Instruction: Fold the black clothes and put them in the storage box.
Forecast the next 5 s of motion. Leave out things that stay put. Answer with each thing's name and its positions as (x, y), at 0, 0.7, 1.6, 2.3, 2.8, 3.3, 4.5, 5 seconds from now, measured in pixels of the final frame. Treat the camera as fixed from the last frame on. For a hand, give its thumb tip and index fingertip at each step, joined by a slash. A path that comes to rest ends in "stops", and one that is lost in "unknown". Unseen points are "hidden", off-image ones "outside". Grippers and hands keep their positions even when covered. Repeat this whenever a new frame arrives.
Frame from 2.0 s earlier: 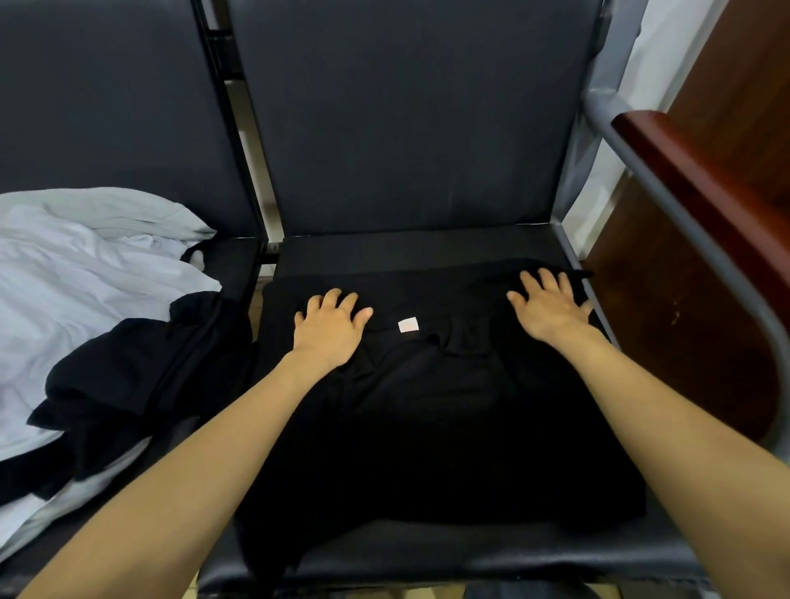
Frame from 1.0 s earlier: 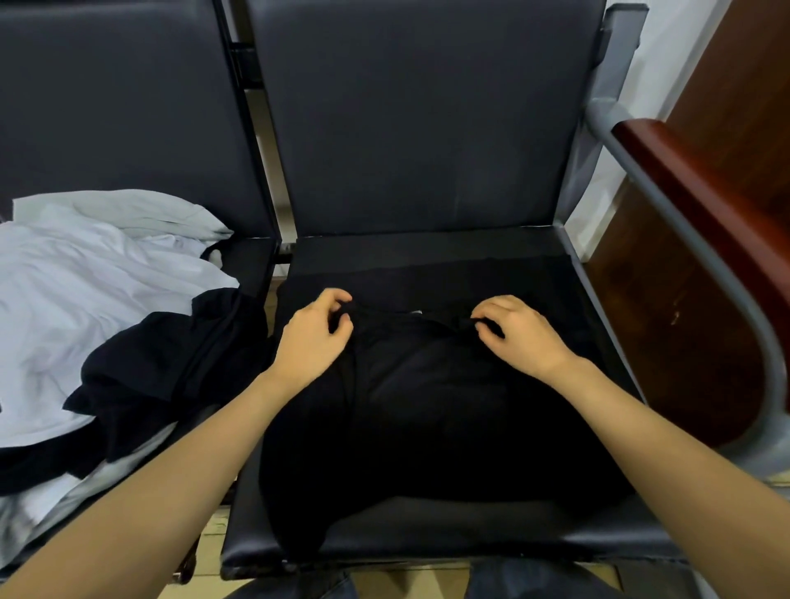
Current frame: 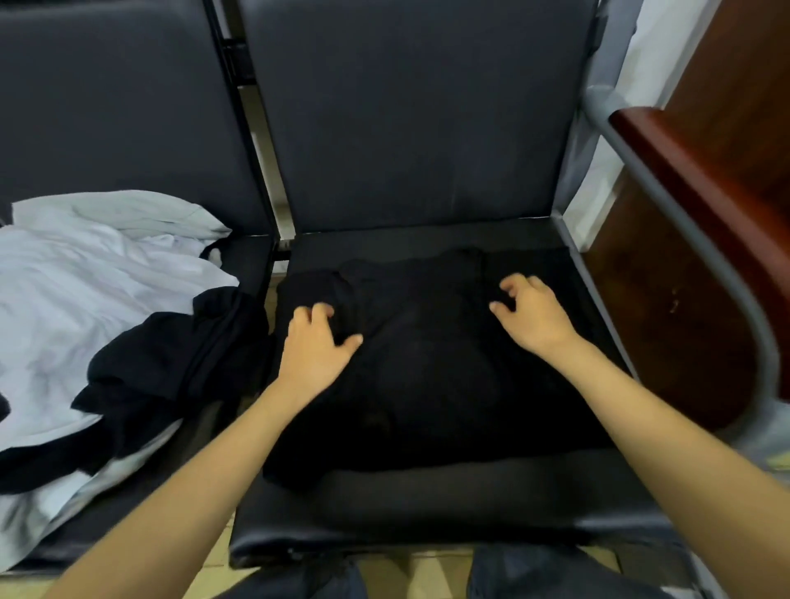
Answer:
black tank top: (432, 361) (431, 367) (435, 396) (447, 366) (431, 355) (476, 366) (483, 375) (483, 368)
left hand: (358, 334)/(328, 309) (256, 421)/(254, 418) (376, 454)/(365, 399) (293, 407)/(269, 372) (288, 408)/(276, 415) (400, 399)/(394, 385) (538, 440)/(526, 437) (634, 463)/(624, 451)
right hand: (490, 302)/(503, 283) (599, 406)/(595, 405) (480, 431)/(475, 387) (352, 330)/(355, 314) (298, 300)/(306, 281) (411, 271)/(423, 259) (553, 304)/(549, 286) (575, 287)/(576, 275)

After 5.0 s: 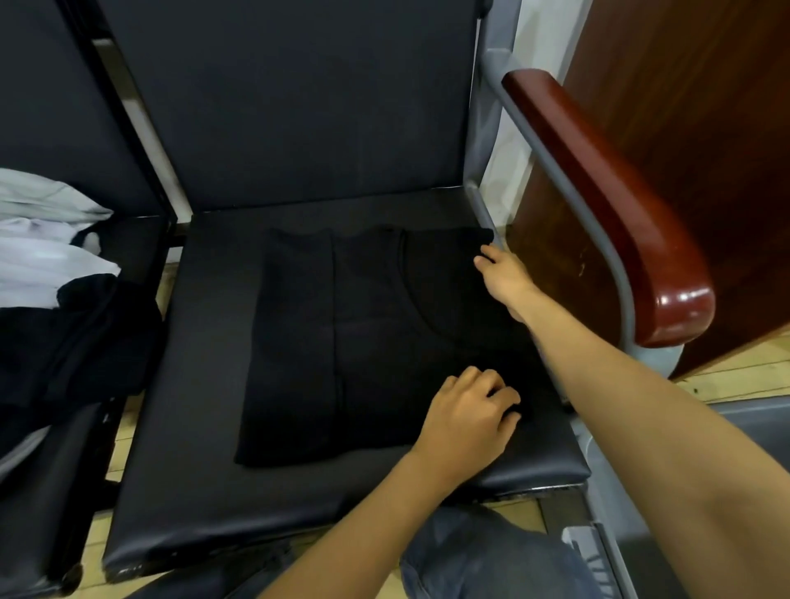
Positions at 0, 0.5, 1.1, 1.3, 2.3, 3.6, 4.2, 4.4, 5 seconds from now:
black tank top: (383, 340) (335, 341) (321, 342) (320, 348) (289, 476) (318, 404) (323, 412) (319, 437) outside
left hand: (520, 417)/(515, 407) (375, 401)/(357, 394) (362, 428)/(353, 373) (351, 425)/(342, 376) (210, 488)/(203, 486) (283, 394)/(270, 350) (257, 399)/(230, 399) (255, 409)/(225, 384) (669, 484)/(739, 436)
right hand: (478, 254)/(481, 243) (360, 231)/(371, 214) (356, 345)/(358, 309) (361, 360)/(357, 315) (391, 470)/(388, 470) (351, 397)/(354, 347) (392, 382)/(418, 364) (399, 390)/(421, 343) outside

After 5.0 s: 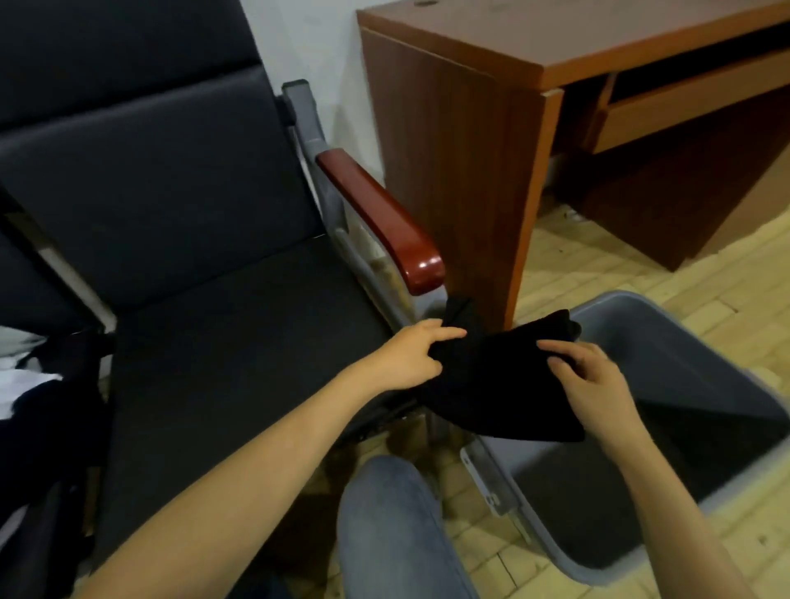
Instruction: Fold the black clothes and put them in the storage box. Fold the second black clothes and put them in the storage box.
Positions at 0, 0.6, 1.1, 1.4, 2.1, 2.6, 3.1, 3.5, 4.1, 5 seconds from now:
black tank top: (506, 377) (563, 479) (553, 536) (539, 551) (617, 489) (627, 472) (621, 469) (621, 469) hidden hidden
black tank top: (43, 426) (43, 426) (43, 426) (43, 426) (43, 426) (43, 426) (43, 426) (43, 426) (23, 463) (56, 433)
left hand: (435, 363)/(466, 324) (509, 441)/(530, 423) (486, 477)/(514, 464) (483, 485)/(515, 478) (558, 441)/(583, 441) (560, 447)/(574, 433) (534, 432)/(540, 420) (322, 386)/(331, 365) outside outside
right hand: (550, 356)/(533, 339) (584, 511)/(586, 487) (588, 594)/(593, 563) outside/(576, 597) (634, 541)/(648, 522) (637, 534)/(659, 520) (595, 441)/(602, 427) (350, 360)/(348, 341) outside outside

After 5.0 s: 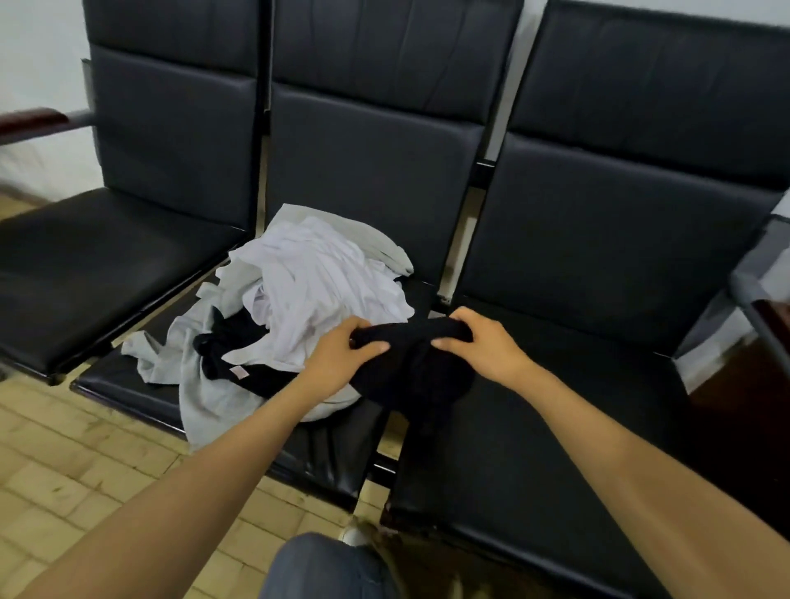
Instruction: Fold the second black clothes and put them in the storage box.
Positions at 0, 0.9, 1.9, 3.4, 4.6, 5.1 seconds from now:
black tank top: (413, 364) (645, 473) (750, 452) (636, 478) outside outside
left hand: (386, 340)/(375, 333) (592, 361)/(595, 357) (642, 283)/(629, 288) (570, 486)/(575, 469) outside (594, 360)/(578, 309)
right hand: (431, 339)/(441, 332) (618, 403)/(607, 390) (776, 344)/(761, 346) (656, 470)/(655, 462) outside outside

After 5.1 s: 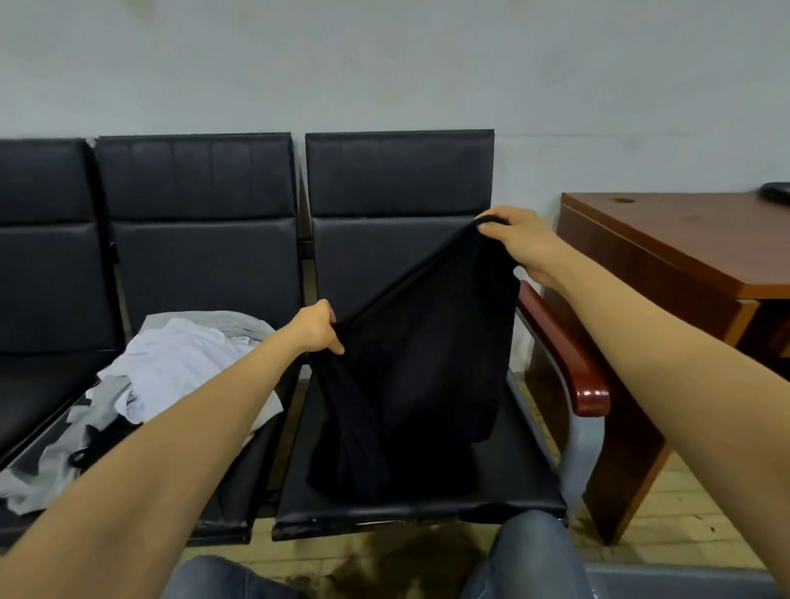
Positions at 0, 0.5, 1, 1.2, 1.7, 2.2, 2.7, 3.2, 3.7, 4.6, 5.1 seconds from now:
black tank top: (420, 358) (385, 356) (413, 382) (418, 389) (370, 434) (410, 442) (417, 447) (415, 433) (413, 428) (408, 427) (403, 427)
left hand: (344, 350)/(334, 324) (297, 291)/(291, 289) (363, 321)/(365, 318) (355, 340)/(354, 338) (359, 407)/(357, 387) (375, 398)/(380, 388) (366, 380)/(360, 371) (352, 354)/(346, 354) (377, 372)/(372, 356) (370, 420)/(367, 409) (364, 391)/(359, 377)
right hand: (479, 226)/(469, 223) (497, 266)/(495, 273) (494, 211)/(481, 214) (440, 218)/(428, 218) (387, 379)/(384, 370) (436, 394)/(451, 404) (452, 375)/(451, 357) (466, 354)/(465, 362) (440, 365)/(444, 352) (430, 403)/(436, 399) (430, 380)/(438, 367)

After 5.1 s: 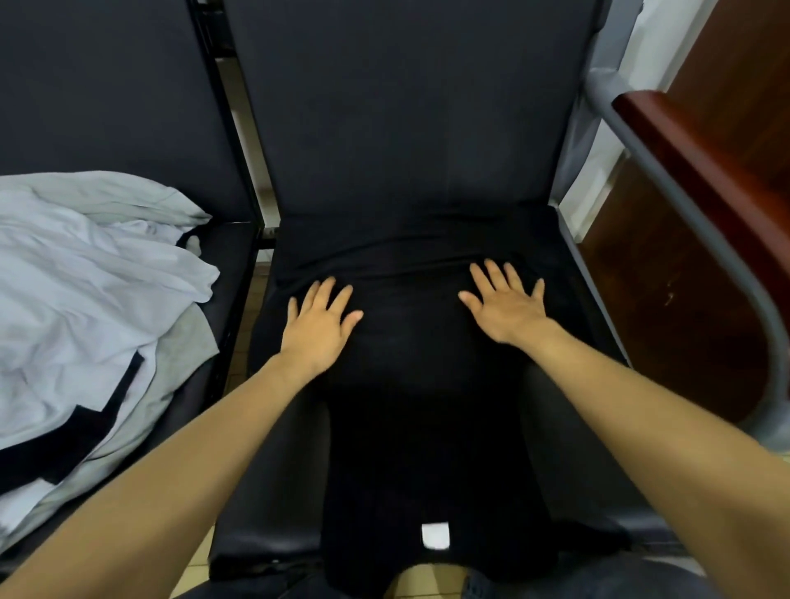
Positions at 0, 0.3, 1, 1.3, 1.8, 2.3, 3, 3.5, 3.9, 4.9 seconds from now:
black tank top: (420, 364) (422, 360) (416, 321) (414, 331) (420, 354) outside (452, 416) (429, 359) (425, 362) (427, 375)
left hand: (354, 311)/(345, 284) (379, 355)/(368, 352) (375, 370)/(366, 360) (364, 480)/(357, 419) (324, 460)/(319, 445) outside (308, 259)/(311, 245) (352, 232)/(348, 230) (360, 245)/(344, 233) (430, 426)/(416, 377)
right hand: (464, 290)/(476, 265) (454, 333)/(456, 322) (449, 365)/(448, 342) (474, 454)/(470, 404) (519, 437)/(511, 412) outside (578, 232)/(563, 230) (478, 232)/(475, 233) (468, 242)/(489, 232) (538, 395)/(557, 390)

